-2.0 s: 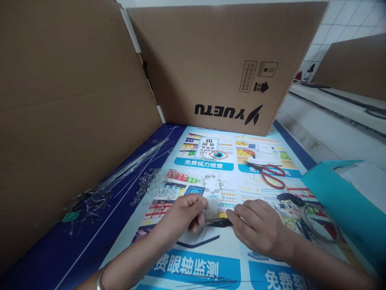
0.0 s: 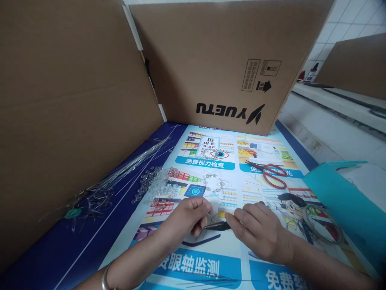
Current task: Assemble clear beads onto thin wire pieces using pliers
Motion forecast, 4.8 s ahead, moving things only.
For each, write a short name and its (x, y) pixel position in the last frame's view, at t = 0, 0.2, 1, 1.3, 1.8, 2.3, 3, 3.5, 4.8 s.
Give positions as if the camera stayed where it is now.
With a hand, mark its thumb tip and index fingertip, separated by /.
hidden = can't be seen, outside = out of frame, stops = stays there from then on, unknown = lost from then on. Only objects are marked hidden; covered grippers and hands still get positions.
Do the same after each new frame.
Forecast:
yellow-handled needle-nose pliers: (223, 226) (223, 226) (223, 227) (222, 227) (221, 229) (223, 229) (227, 225) (238, 195) (235, 197)
short bent wire piece: (207, 219) (207, 219) (207, 219) (207, 219) (208, 218) (210, 219) (209, 218) (224, 214) hidden
left hand: (212, 203)/(209, 216) (212, 204)/(209, 216) (212, 204)/(210, 216) (211, 203)/(208, 214) (210, 205)/(208, 217) (211, 208)/(210, 217) (210, 204)/(208, 213) (224, 212)/(225, 220) (197, 206)/(193, 211)
right hand: (239, 228)/(227, 219) (239, 229)/(227, 219) (238, 228)/(227, 219) (237, 227)/(226, 218) (229, 233)/(225, 226) (229, 237)/(230, 239) (235, 233)/(231, 232) (240, 201)/(236, 195) (238, 204)/(234, 196)

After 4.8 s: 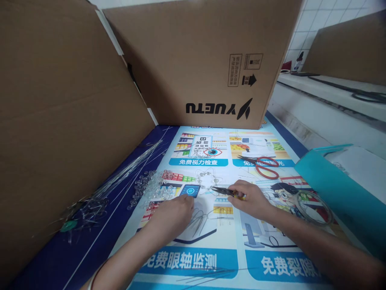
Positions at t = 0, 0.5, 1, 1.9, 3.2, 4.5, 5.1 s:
yellow-handled needle-nose pliers: (228, 192) (228, 193) (228, 194) (227, 197) (225, 204) (218, 214) (219, 214)
short bent wire piece: hidden hidden hidden (197, 207) (205, 201) (201, 208) (202, 209)
left hand: (191, 204)/(189, 209) (190, 207)/(189, 211) (189, 206)/(187, 212) (191, 208)/(191, 213) (208, 204)/(208, 200) (203, 195)/(202, 202) (202, 196)/(201, 204)
right hand: (231, 198)/(228, 191) (231, 199)/(227, 191) (231, 200)/(227, 192) (231, 203)/(226, 195) (229, 212)/(226, 210) (233, 215)/(222, 209) (228, 216)/(224, 211)

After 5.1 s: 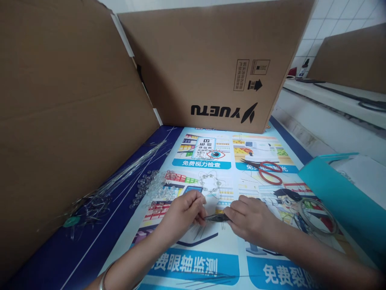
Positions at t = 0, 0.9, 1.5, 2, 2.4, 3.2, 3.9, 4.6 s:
yellow-handled needle-nose pliers: (222, 217) (225, 210) (217, 222) (215, 223) (215, 223) (218, 224) (231, 221) (252, 224)
left hand: (206, 199)/(205, 207) (202, 198)/(199, 209) (206, 198)/(205, 208) (209, 201)/(206, 211) (208, 202)/(206, 212) (208, 203)/(207, 213) (207, 209)/(207, 215) (196, 212)/(193, 217)
right hand: (231, 220)/(226, 215) (231, 217)/(227, 210) (232, 227)/(222, 215) (231, 227)/(221, 217) (231, 228)/(221, 218) (227, 229)/(227, 228) (241, 226)/(240, 228) (264, 225)/(267, 227)

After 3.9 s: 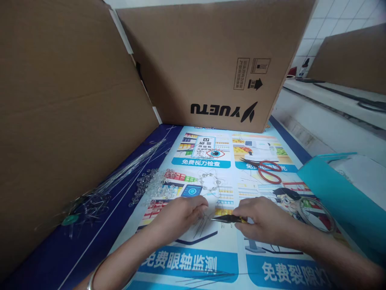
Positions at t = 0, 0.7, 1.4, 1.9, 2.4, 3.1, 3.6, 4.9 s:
yellow-handled needle-nose pliers: (230, 219) (252, 222) (242, 226) (240, 225) (238, 227) (227, 212) (226, 208) (229, 206)
short bent wire piece: hidden hidden hidden hidden (201, 215) (203, 210) (204, 210) (207, 209)
left hand: (206, 207)/(206, 214) (196, 210)/(192, 215) (197, 208)/(194, 213) (198, 213)/(194, 218) (196, 212)/(193, 217) (205, 204)/(209, 205) (208, 201)/(206, 206) (208, 199)/(210, 200)
right hand: (241, 224)/(240, 227) (263, 223)/(266, 226) (250, 230)/(253, 228) (248, 229)/(250, 228) (247, 231)/(249, 229) (235, 215)/(231, 211) (235, 211)/(229, 205) (236, 209)/(231, 202)

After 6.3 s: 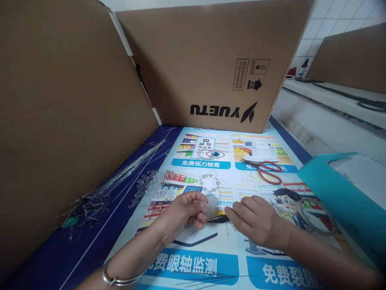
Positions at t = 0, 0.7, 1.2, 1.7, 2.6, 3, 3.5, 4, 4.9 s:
yellow-handled needle-nose pliers: (222, 219) (221, 222) (225, 226) (227, 226) (219, 223) (218, 225) (217, 226) (217, 226) (218, 224)
left hand: (209, 203)/(207, 203) (211, 204)/(207, 204) (212, 210)/(210, 209) (211, 215)/(213, 217) (206, 200)/(203, 209) (206, 201)/(205, 211) (208, 205)/(206, 212) (209, 205)/(206, 213) (206, 203)/(207, 209)
right hand: (237, 220)/(227, 213) (233, 221)/(228, 217) (236, 229)/(239, 233) (239, 232)/(246, 235) (232, 224)/(224, 217) (232, 228)/(224, 217) (232, 230)/(223, 219) (231, 231)/(222, 219) (228, 228)/(227, 226)

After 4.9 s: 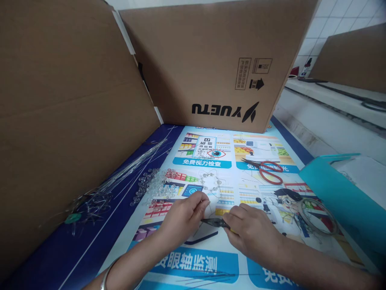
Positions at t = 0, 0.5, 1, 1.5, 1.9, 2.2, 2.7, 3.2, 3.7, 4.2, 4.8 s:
yellow-handled needle-nose pliers: (219, 222) (222, 222) (230, 201) (228, 200) (227, 201) (227, 201) (227, 202) (227, 203) (227, 207) (219, 219) (222, 213)
short bent wire piece: (206, 211) (210, 211) (213, 211) (215, 218) (215, 218) (215, 218) (215, 218) (215, 218) hidden hidden hidden
short bent wire piece: hidden hidden hidden hidden hidden hidden hidden (202, 215) (203, 209) (203, 211) (209, 210)
left hand: (207, 202)/(208, 207) (209, 206)/(209, 208) (210, 205)/(209, 213) (200, 210)/(200, 215) (198, 213)/(195, 216) (196, 214)/(194, 218) (201, 215)/(203, 218) (196, 216)/(199, 217) (201, 207)/(201, 211) (203, 207)/(203, 211) (211, 201)/(211, 211)
right hand: (229, 227)/(227, 225) (228, 228)/(228, 229) (234, 207)/(230, 199) (232, 208)/(228, 199) (231, 208)/(227, 200) (231, 209)/(227, 201) (231, 210)/(226, 202) (231, 210)/(227, 202) (233, 211)/(228, 203) (234, 221)/(224, 213) (237, 216)/(228, 209)

